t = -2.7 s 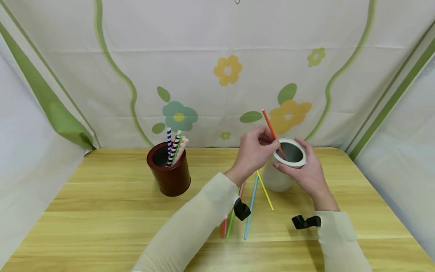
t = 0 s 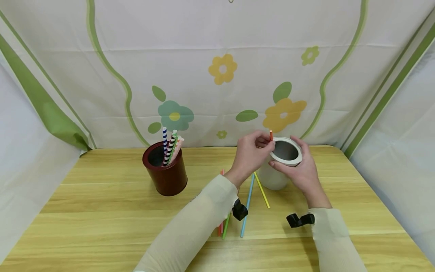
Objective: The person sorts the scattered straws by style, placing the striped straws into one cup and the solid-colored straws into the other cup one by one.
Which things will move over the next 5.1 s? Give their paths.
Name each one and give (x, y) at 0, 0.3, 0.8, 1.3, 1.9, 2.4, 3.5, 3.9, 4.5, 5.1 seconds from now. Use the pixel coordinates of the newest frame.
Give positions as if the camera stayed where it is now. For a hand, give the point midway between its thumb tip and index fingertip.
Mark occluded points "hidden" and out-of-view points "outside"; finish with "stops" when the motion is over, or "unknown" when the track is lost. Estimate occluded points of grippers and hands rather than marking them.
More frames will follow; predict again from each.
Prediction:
orange straw: (219, 230) (219, 230) (219, 230) (219, 230) (219, 230) (221, 206) (218, 197) stops
pink straw: (222, 227) (222, 227) (222, 227) (222, 227) (222, 227) (222, 227) (221, 195) (220, 194) (219, 194) (223, 196)
left hand: (275, 143) (275, 142) (269, 141) (248, 147) (227, 171) (225, 178) (223, 181) (223, 181) (222, 180) (222, 178)

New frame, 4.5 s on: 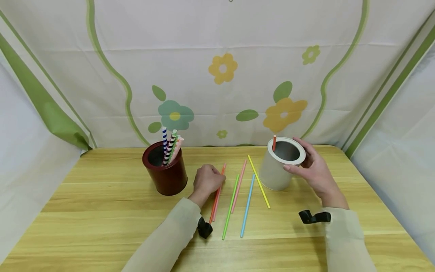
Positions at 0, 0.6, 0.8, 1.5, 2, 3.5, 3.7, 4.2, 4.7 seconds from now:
orange straw: (217, 195) (217, 195) (217, 194) (225, 188) (236, 165) (255, 137) (264, 141) (269, 143) (271, 144)
left hand: (222, 180) (222, 177) (222, 174) (228, 161) (228, 150) (247, 131) (257, 133) (267, 135) (273, 142)

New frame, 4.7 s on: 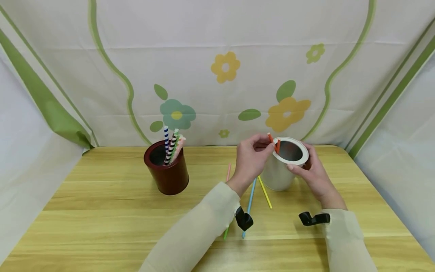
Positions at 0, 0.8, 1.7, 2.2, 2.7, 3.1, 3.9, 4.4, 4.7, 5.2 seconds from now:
pink straw: (229, 171) (229, 171) (229, 171) (229, 171) (229, 171) (225, 194) (225, 191) (225, 189) (226, 185) (230, 169)
left hand: (276, 142) (276, 144) (249, 149) (235, 164) (228, 172) (230, 175) (229, 175) (228, 171) (228, 162) (229, 146)

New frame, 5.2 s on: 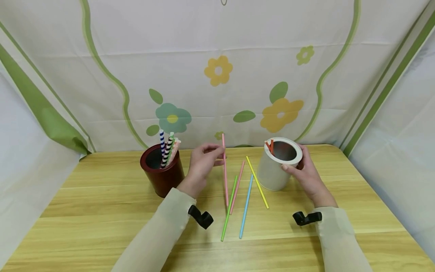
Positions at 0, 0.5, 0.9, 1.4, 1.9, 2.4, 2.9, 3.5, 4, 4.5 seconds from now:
pink straw: (225, 170) (229, 162) (233, 151) (240, 136) (252, 132) (265, 141) (266, 142) (268, 146) stops
left hand: (224, 148) (227, 140) (228, 134) (229, 125) (245, 124) (265, 135) (266, 135) (268, 142) stops

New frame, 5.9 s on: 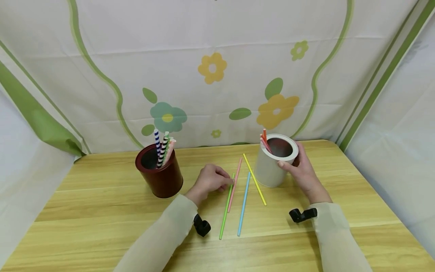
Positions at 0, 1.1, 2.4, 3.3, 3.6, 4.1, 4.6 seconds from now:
green straw: (227, 206) (226, 204) (234, 187) (243, 134) (248, 136) (258, 143) (267, 149)
left hand: (232, 182) (233, 186) (234, 161) (226, 126) (233, 130) (247, 139) (258, 149)

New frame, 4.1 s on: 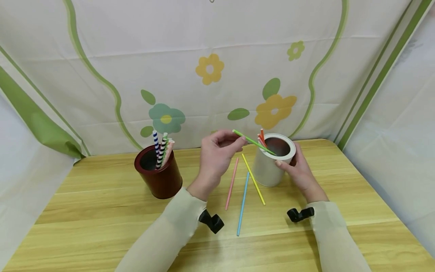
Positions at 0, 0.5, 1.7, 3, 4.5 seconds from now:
green straw: (255, 143) (264, 149) stops
left hand: (245, 139) (256, 149) (264, 150) (257, 145) (236, 175)

